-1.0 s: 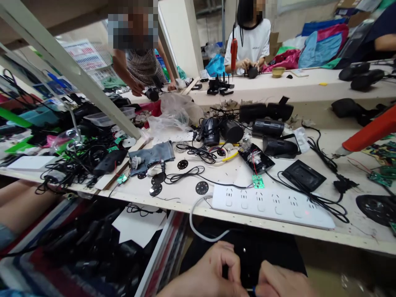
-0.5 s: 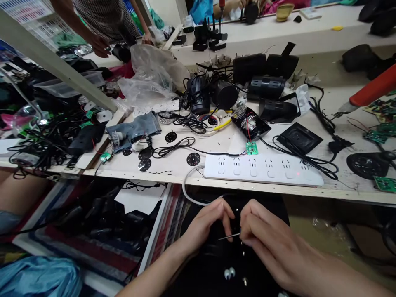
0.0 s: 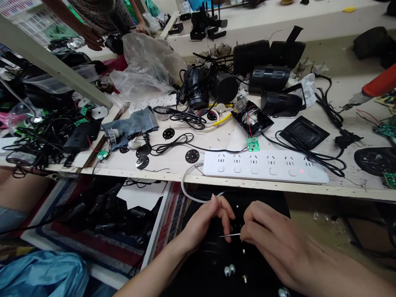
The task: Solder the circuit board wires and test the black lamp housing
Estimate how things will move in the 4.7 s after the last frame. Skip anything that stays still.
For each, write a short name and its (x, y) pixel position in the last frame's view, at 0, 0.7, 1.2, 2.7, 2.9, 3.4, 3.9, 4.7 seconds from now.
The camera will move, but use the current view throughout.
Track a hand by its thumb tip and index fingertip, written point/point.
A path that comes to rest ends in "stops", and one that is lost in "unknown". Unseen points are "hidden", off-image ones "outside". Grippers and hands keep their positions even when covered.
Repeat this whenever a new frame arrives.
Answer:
small blue-handled screwdriver: (235, 235) (241, 201) (191, 98) (117, 35) (113, 47) (115, 62) (105, 62) (114, 73)
assembled black lamp with round lens: (213, 239) (203, 245) hidden (9, 6) (9, 6) (9, 6) (9, 6) hidden
left hand: (215, 193)/(235, 221) outside/(218, 237) unknown
right hand: (258, 235)/(241, 244) (244, 203)/(236, 206) (197, 81)/(198, 114) (123, 35)/(127, 48) (115, 44)/(125, 60) (113, 54)/(130, 77) (103, 56)/(124, 79) (116, 68)/(123, 84)

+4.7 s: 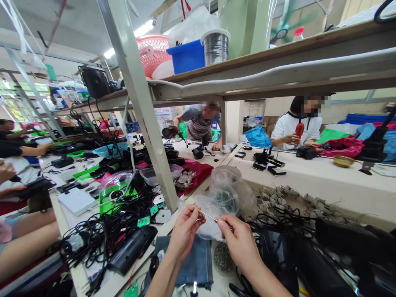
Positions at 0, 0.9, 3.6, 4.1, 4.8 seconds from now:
small blue-handled screwdriver: (213, 219) (212, 207) hidden hidden hidden
left hand: (201, 209)/(200, 211) (200, 198)/(199, 203) unknown
right hand: (219, 220)/(214, 226) (217, 207)/(212, 213) unknown

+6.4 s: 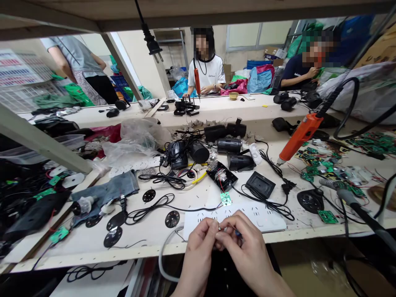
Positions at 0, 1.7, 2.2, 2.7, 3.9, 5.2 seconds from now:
small blue-handled screwdriver: (228, 229) (272, 177) stops
open black lamp housing with wired circuit board: (222, 176) (222, 176) (222, 176) (220, 174) (199, 186) (149, 216)
left hand: (219, 220)/(220, 236) (202, 209)/(200, 208) (214, 198)/(209, 185) (215, 176)/(212, 175) (190, 177)/(203, 177) (133, 212)/(146, 201)
right hand: (222, 229)/(222, 236) (254, 189)/(251, 192) unknown

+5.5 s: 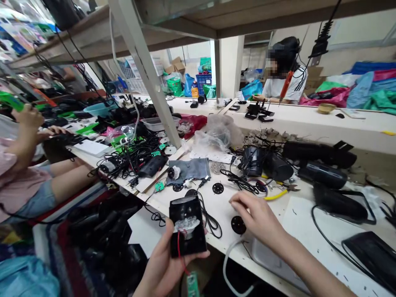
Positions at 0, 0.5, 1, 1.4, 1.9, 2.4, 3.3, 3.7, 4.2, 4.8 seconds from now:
open black lamp housing with wired circuit board: (187, 225) (211, 232) (234, 238) outside outside outside outside outside outside outside
black power cord with plug: (210, 221) (205, 216) hidden outside hidden outside outside outside outside outside
right hand: (234, 205)/(229, 212) (199, 185)/(199, 187) outside outside outside outside outside outside outside outside

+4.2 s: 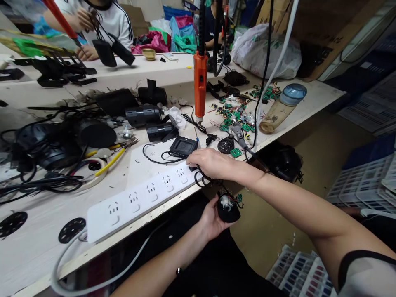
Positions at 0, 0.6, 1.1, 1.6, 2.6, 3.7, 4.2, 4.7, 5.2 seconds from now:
open black lamp housing with wired circuit board: (228, 208) (226, 207) (224, 207) (226, 222) (137, 150) stops
black power cord with plug: (200, 177) (198, 178) (197, 176) (209, 178) (126, 176) (23, 225) (66, 218) (51, 213) (15, 237)
left hand: (219, 195)/(230, 200) (219, 193)/(231, 198) (218, 194)/(229, 202) (217, 200)/(231, 213) (106, 137)/(110, 144) (70, 166)/(86, 162) (86, 153)/(100, 157) (87, 146)/(96, 148) (88, 160)/(96, 161)
right hand: (197, 162)/(190, 166) (191, 165)/(192, 162) (190, 163)/(191, 162) (200, 156)/(200, 160) (127, 134)/(133, 145) (139, 154)/(137, 158) (134, 135)/(137, 140) (137, 130)/(134, 129) (134, 143)/(125, 152)

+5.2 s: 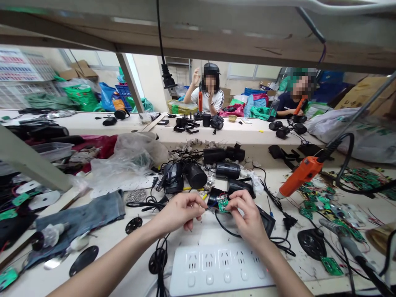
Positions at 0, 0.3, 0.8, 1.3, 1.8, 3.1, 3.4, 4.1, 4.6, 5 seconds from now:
black power cord with plug: (161, 260) (182, 274) (176, 296) outside outside hidden hidden hidden hidden hidden
grey and black soldering iron: (348, 241) (348, 241) (348, 241) (348, 241) (348, 241) (376, 271) (342, 284) outside outside outside
left hand: (208, 212)/(206, 210) (207, 245)/(212, 228) (220, 241)/(217, 249) (222, 241)/(221, 250) (219, 244)/(220, 252) (222, 249)/(219, 256) (220, 251)/(223, 258) (220, 255)/(224, 258) stops
right hand: (234, 206)/(227, 212) (229, 229)/(225, 233) (236, 242)/(226, 235) (239, 240)/(225, 232) (239, 241)/(223, 232) (348, 251)/(365, 239) unknown

